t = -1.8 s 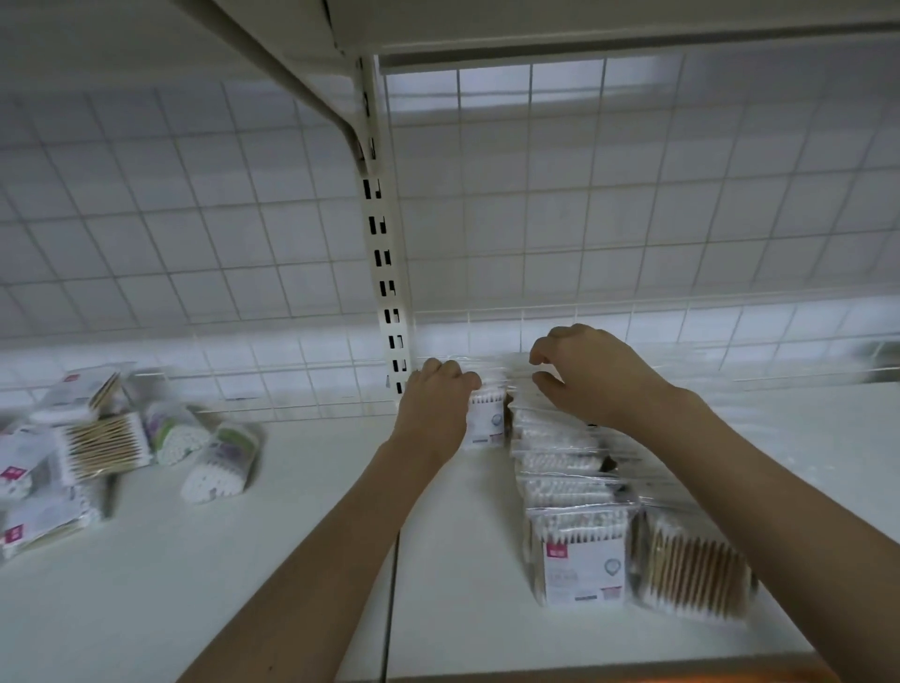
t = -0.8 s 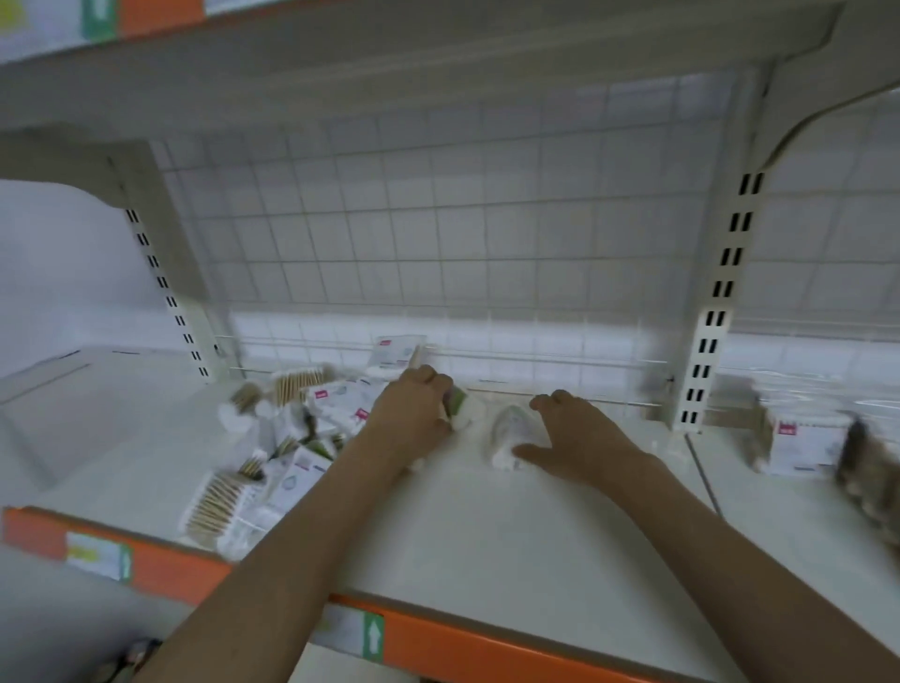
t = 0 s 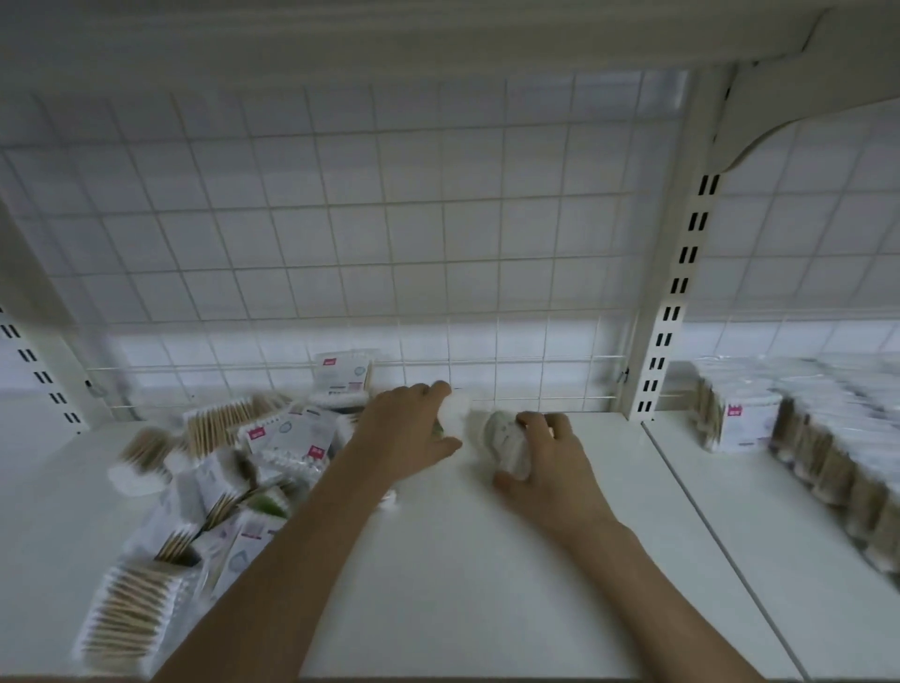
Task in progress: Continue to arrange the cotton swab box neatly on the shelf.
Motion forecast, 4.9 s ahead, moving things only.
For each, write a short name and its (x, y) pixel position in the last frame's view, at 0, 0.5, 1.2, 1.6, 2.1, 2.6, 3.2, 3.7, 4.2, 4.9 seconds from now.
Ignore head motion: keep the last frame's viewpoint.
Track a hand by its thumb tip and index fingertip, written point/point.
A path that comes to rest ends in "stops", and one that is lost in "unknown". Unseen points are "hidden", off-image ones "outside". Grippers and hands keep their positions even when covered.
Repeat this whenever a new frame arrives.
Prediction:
heart-shaped cotton swab box: (453, 414) (661, 431) outside outside outside outside outside outside outside outside
heart-shaped cotton swab box: (508, 442) (819, 463) outside outside outside outside outside outside outside outside
left hand: (463, 433)/(451, 388) (720, 464)/(655, 372) outside outside outside outside outside outside outside outside
right hand: (496, 468)/(514, 417) (809, 503)/(838, 416) outside outside outside outside outside outside outside outside

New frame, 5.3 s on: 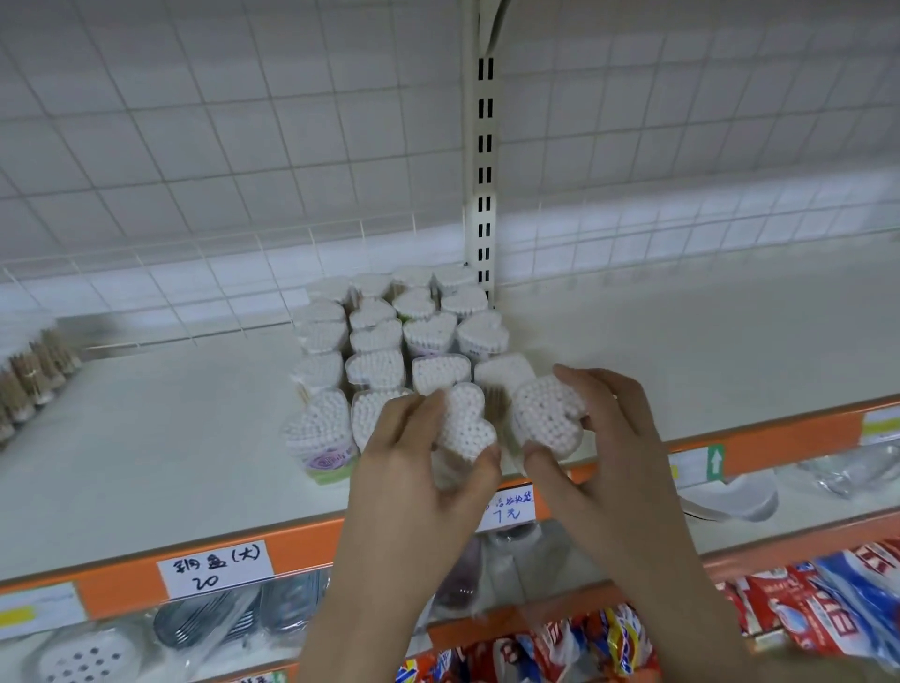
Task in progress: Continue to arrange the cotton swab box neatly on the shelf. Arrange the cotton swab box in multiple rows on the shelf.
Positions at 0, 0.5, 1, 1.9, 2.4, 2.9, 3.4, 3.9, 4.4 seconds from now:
heart-shaped cotton swab box: (546, 417) (512, 405) (512, 402) hidden hidden hidden hidden hidden hidden
left hand: (497, 446)/(455, 390) (474, 434)/(457, 398) (465, 438)/(456, 392) outside outside outside outside outside outside
right hand: (535, 447)/(544, 370) (497, 428)/(510, 376) (491, 424)/(507, 363) outside outside outside outside outside outside

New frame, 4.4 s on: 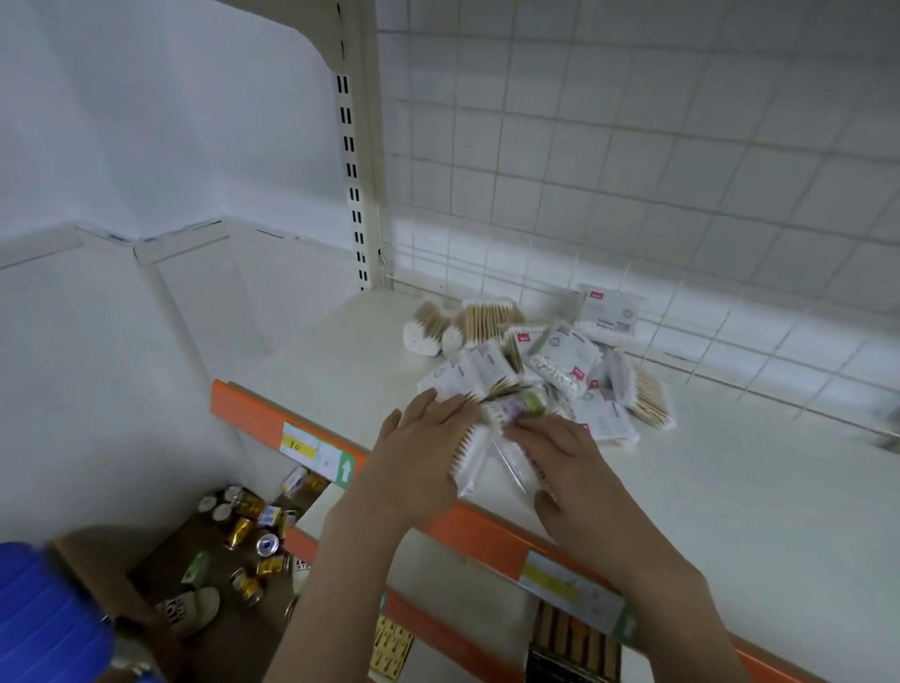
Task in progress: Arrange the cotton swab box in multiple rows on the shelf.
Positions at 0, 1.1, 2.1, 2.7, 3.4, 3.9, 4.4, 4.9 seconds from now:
flat cotton swab pack, sticks showing: (468, 453) (699, 484) outside outside outside outside stops
flat cotton swab pack with white and pink label: (517, 459) (823, 552) outside outside hidden hidden hidden hidden
left hand: (445, 463)/(480, 390) (699, 505)/(698, 469) outside outside outside (899, 527)/(878, 459) (551, 468)/(531, 421) (475, 390)/(488, 345)
right hand: (549, 487)/(501, 420) (802, 554)/(825, 532) outside outside outside outside (654, 486)/(641, 443) (654, 437)/(637, 417)

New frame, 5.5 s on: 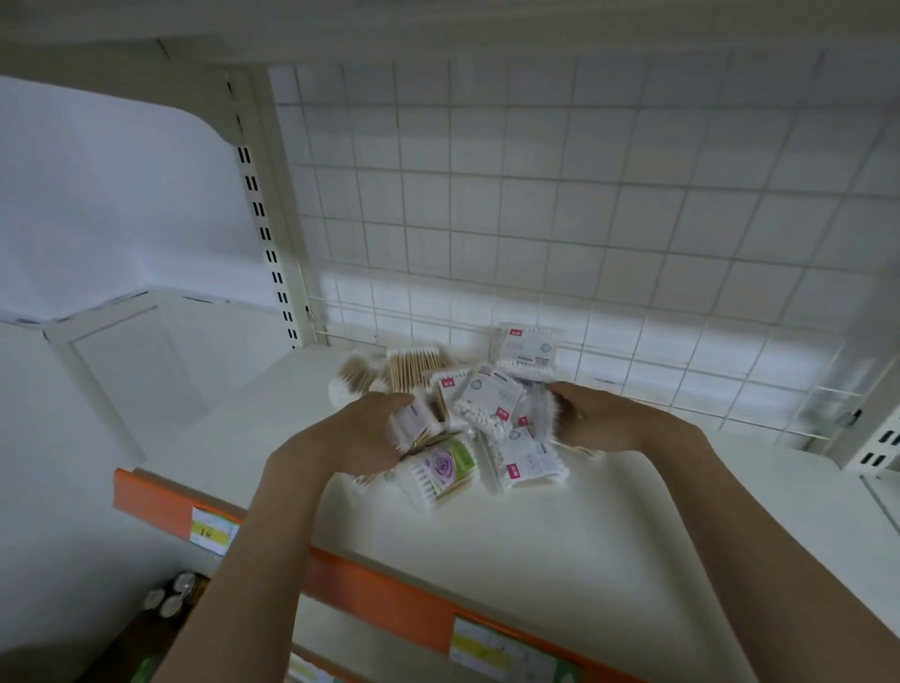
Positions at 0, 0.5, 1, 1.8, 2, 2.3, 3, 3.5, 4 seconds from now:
flat cotton swab pack with white and pink label: (360, 472) (381, 449) (422, 441) (786, 532) outside outside outside outside outside
flat cotton swab pack, sticks showing: (551, 415) (576, 448) (585, 482) (881, 617) outside outside outside outside hidden
left hand: (398, 455)/(414, 390) (388, 453)/(388, 416) (440, 453)/(436, 417) (754, 553)/(782, 514) outside outside outside outside outside
right hand: (551, 439)/(528, 399) (564, 470)/(561, 414) (561, 486)/(559, 447) outside outside outside outside outside outside

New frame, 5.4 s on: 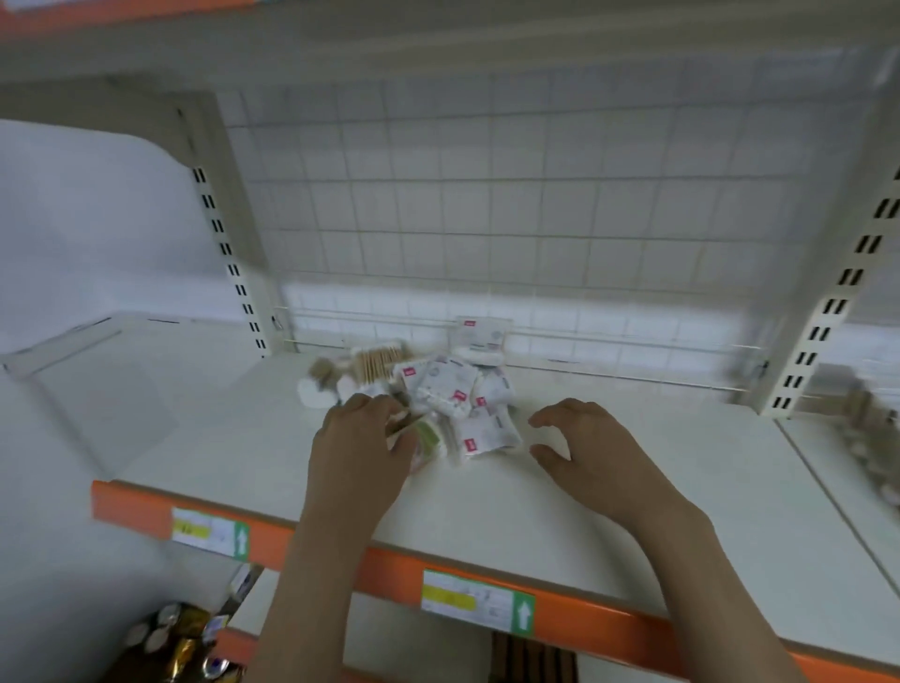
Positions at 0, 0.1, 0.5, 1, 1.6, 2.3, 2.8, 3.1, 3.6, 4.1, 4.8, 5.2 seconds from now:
flat cotton swab pack with white and pink label: (447, 386) (447, 386) (447, 386) (452, 384) (457, 372) (721, 496) (859, 546) (879, 563) outside outside hidden hidden
flat cotton swab pack with white and pink label: (480, 339) (480, 339) (477, 336) (479, 339) (544, 357) (872, 533) outside outside outside outside hidden hidden
left hand: (409, 421)/(400, 405) (395, 402)/(383, 378) (400, 367)/(392, 353) (451, 394)/(428, 389) (470, 383)/(457, 341) (697, 477)/(726, 432) (859, 534)/(850, 508) (872, 549)/(871, 496) outside outside outside/(880, 477) (533, 489)/(513, 454)
right hand: (529, 433)/(519, 404) (519, 413)/(513, 382) (489, 344)/(497, 317) (476, 353)/(498, 335) (550, 358)/(564, 343) (875, 545)/(884, 510) outside outside outside outside outside (644, 475)/(623, 444)

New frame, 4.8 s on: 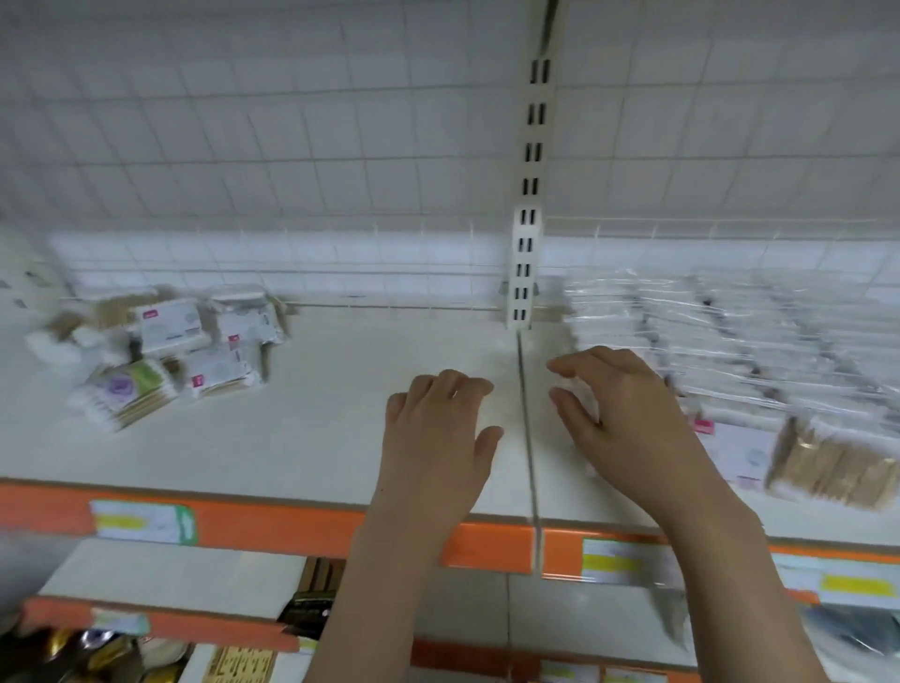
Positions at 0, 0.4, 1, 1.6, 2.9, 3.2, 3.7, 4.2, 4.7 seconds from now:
cotton swab box with green and purple label: (128, 393) (128, 393) (130, 389) (148, 389) (352, 355) (365, 338) (378, 346) (379, 368) (396, 359)
flat cotton swab pack with white and pink label: (222, 368) (222, 368) (223, 365) (215, 367) (428, 356) (466, 302) (474, 303) (468, 300) (460, 294)
left hand: (499, 409)/(495, 361) (205, 410)/(198, 381) (109, 403)/(88, 382) (127, 409)/(110, 370) (351, 366)/(348, 325) (370, 345)/(359, 308) (390, 346)/(371, 313) (391, 371)/(369, 326) (405, 365)/(387, 315)
right hand: (560, 392)/(550, 370) (310, 385)/(305, 360) (205, 352)/(243, 330) (200, 371)/(206, 329) (442, 349)/(418, 329) (486, 286)/(472, 271) (495, 275)/(483, 273) (496, 276)/(480, 273) (479, 282)/(482, 265)

